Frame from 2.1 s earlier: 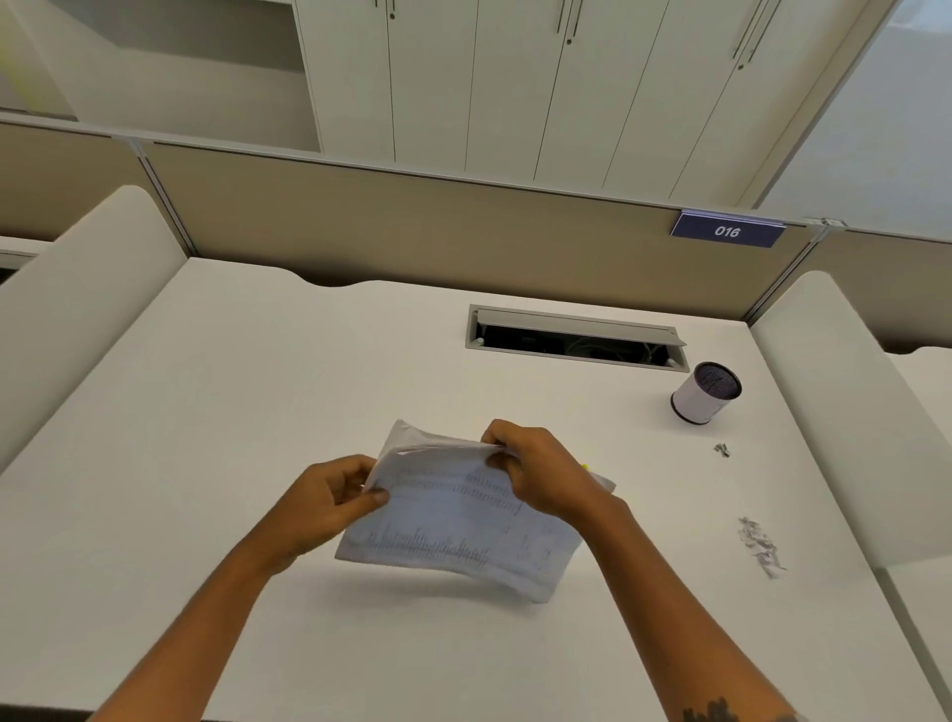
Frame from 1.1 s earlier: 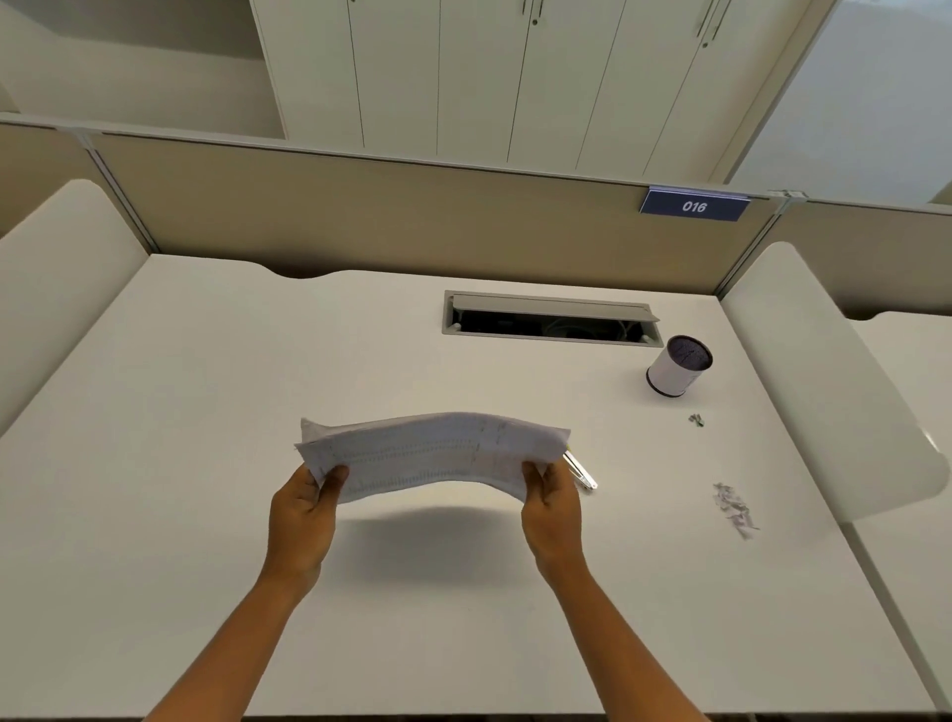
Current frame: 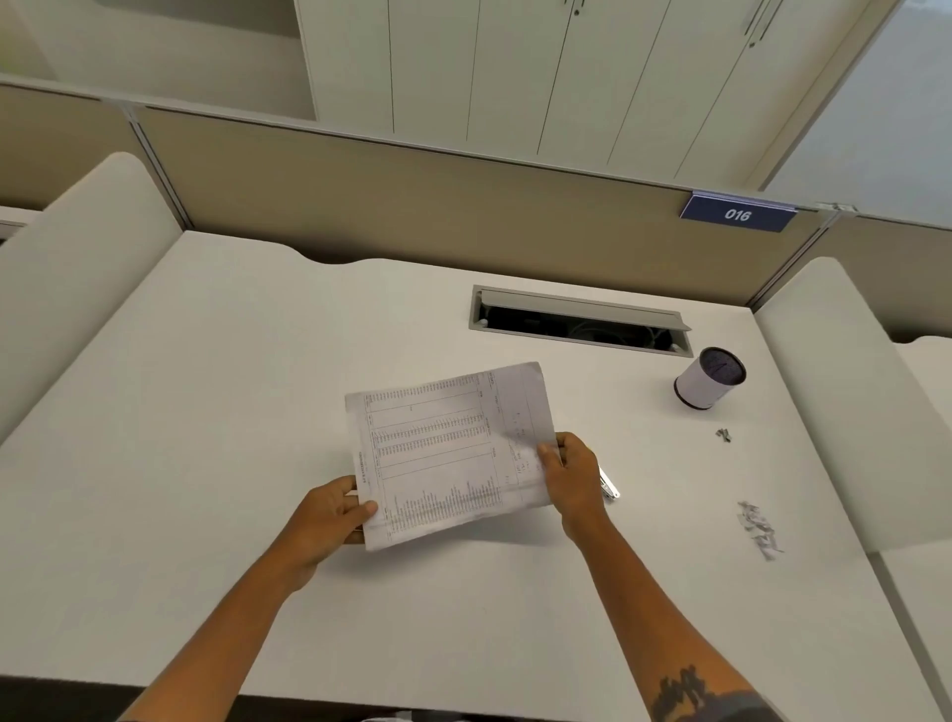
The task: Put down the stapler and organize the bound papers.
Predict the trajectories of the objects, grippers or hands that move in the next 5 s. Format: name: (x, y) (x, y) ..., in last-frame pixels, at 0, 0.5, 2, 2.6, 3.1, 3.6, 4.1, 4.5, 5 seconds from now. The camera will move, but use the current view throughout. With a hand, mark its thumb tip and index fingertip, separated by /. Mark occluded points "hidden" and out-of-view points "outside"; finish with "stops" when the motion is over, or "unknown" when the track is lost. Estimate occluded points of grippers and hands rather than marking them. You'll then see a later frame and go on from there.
stack of printed papers: (452, 453) (447, 459) (463, 462) (461, 467) (461, 470) (455, 473) (451, 469) (451, 463) (449, 458)
metal stapler with yellow tips: (608, 485) (608, 485) (476, 571) (456, 571) (451, 573) (440, 576) (435, 568) stops
left hand: (375, 505)/(381, 479) (377, 531)/(378, 505) (415, 532)/(416, 508) (411, 539)/(412, 513) (409, 542)/(410, 519) (404, 547)/(405, 524) (400, 541)/(404, 522) (414, 517)/(423, 533) (427, 523)/(423, 530)
right hand: (547, 449)/(541, 449) (533, 445)/(532, 448) (470, 545)/(456, 576) (449, 536)/(434, 570) (444, 537)/(430, 571) (426, 543)/(421, 559) (418, 537)/(415, 557) stops

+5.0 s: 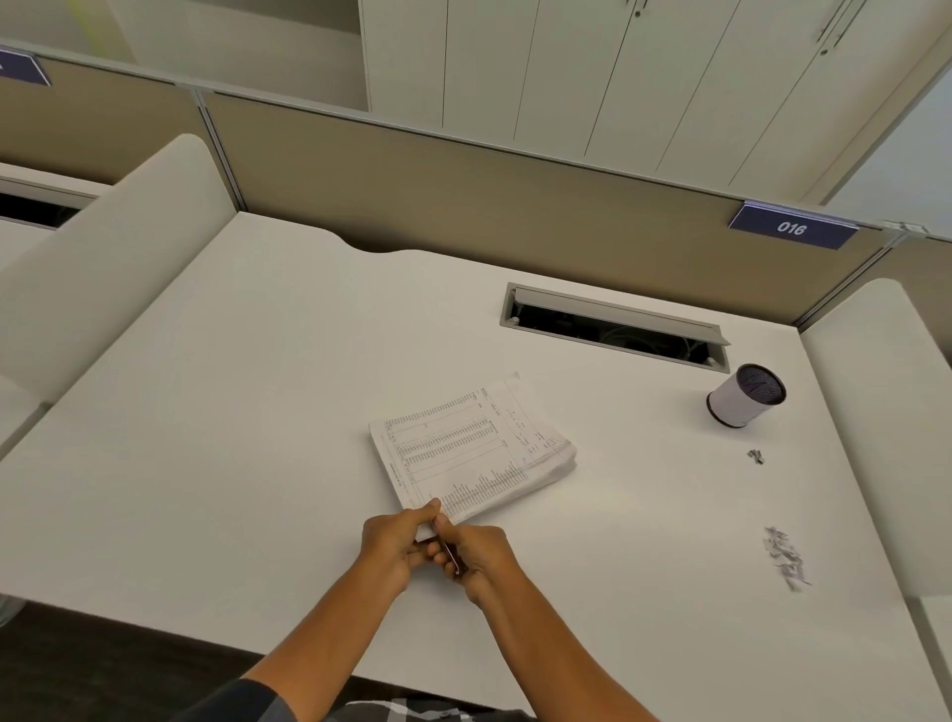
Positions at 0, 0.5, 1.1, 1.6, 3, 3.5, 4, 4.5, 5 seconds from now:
stack of printed papers: (470, 450) (474, 450) (473, 452) (469, 453) (440, 503) (442, 493) (460, 462) (452, 394) (432, 327)
metal stapler with yellow tips: (448, 549) (450, 549) (455, 553) (532, 521) (560, 345) stops
left hand: (443, 510)/(438, 518) (447, 509)/(441, 519) (407, 503)/(415, 506) (400, 503)/(397, 502) (368, 553)/(357, 540) (351, 525)/(352, 509) (375, 454)/(371, 430) (432, 468)/(417, 445) (383, 370)/(378, 348)
right hand: (431, 519)/(429, 541) (433, 520)/(431, 543) (443, 521)/(435, 550) (523, 532)/(523, 526) (575, 358)/(564, 339) (516, 394)/(520, 357) (540, 438)/(542, 448) (522, 422)/(514, 429) (484, 357)/(476, 364)

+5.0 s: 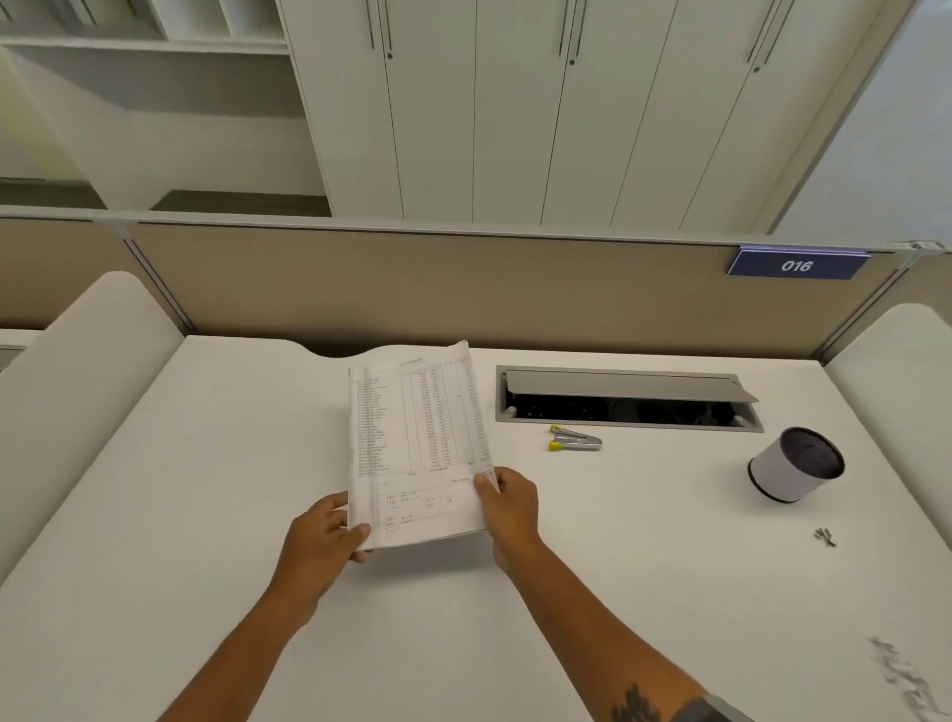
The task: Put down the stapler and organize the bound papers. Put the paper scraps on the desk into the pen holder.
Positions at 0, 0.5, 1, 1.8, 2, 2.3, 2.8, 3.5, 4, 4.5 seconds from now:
stack of printed papers: (418, 444) (417, 422) (403, 407) (401, 399) stops
left hand: (366, 527)/(357, 496) (347, 474)/(345, 454) (328, 450)/(326, 433) (319, 510)/(318, 485) (335, 554)/(330, 507) (398, 604)/(381, 547) (634, 711)/(588, 629) outside/(658, 668) outside/(658, 671) outside/(656, 674)
right hand: (484, 479)/(477, 488) (468, 470)/(468, 448) (435, 447)/(440, 426) (450, 526)/(467, 486) (478, 555)/(495, 509) (540, 604)/(560, 544) (770, 700)/(773, 634) (932, 714)/(869, 645) (940, 700)/(908, 675) (949, 666)/(925, 664)

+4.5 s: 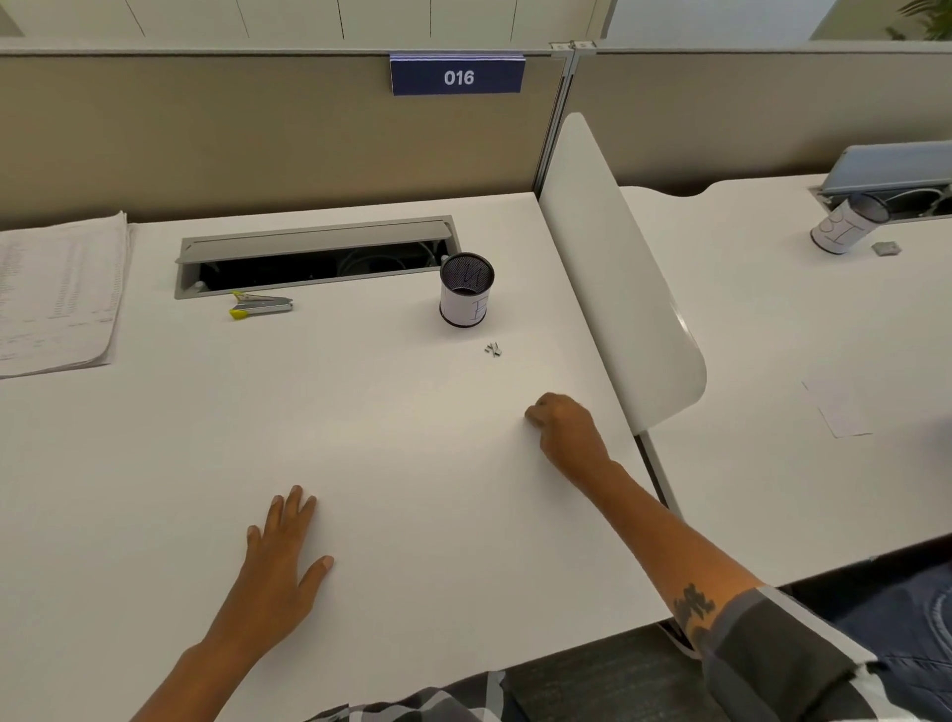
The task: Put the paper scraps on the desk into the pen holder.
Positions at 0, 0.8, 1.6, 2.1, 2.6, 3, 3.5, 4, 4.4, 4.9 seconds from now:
right hand: (556, 427)/(542, 431) (468, 268)/(465, 263) (503, 295)/(495, 292) (541, 461)/(537, 433) (558, 457)/(549, 462) (487, 292)/(481, 290) (485, 264)/(470, 266) (505, 335)/(503, 325) (510, 359)/(501, 363) (502, 350)/(507, 361)

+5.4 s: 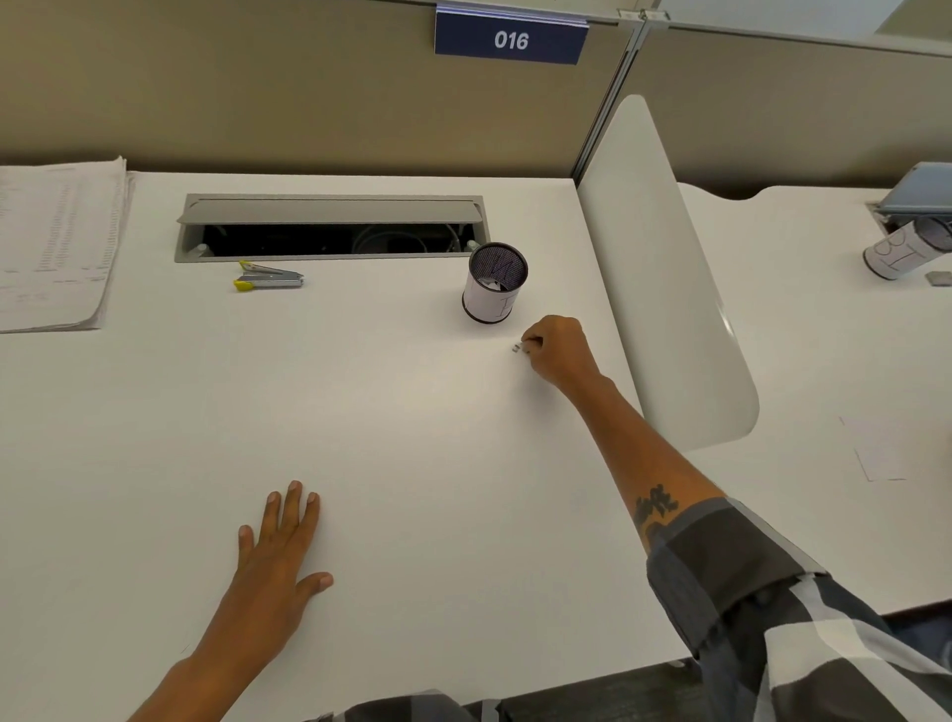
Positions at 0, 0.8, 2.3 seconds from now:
right hand: (549, 354)/(542, 362) (530, 353)/(530, 359) (524, 262)/(504, 257)

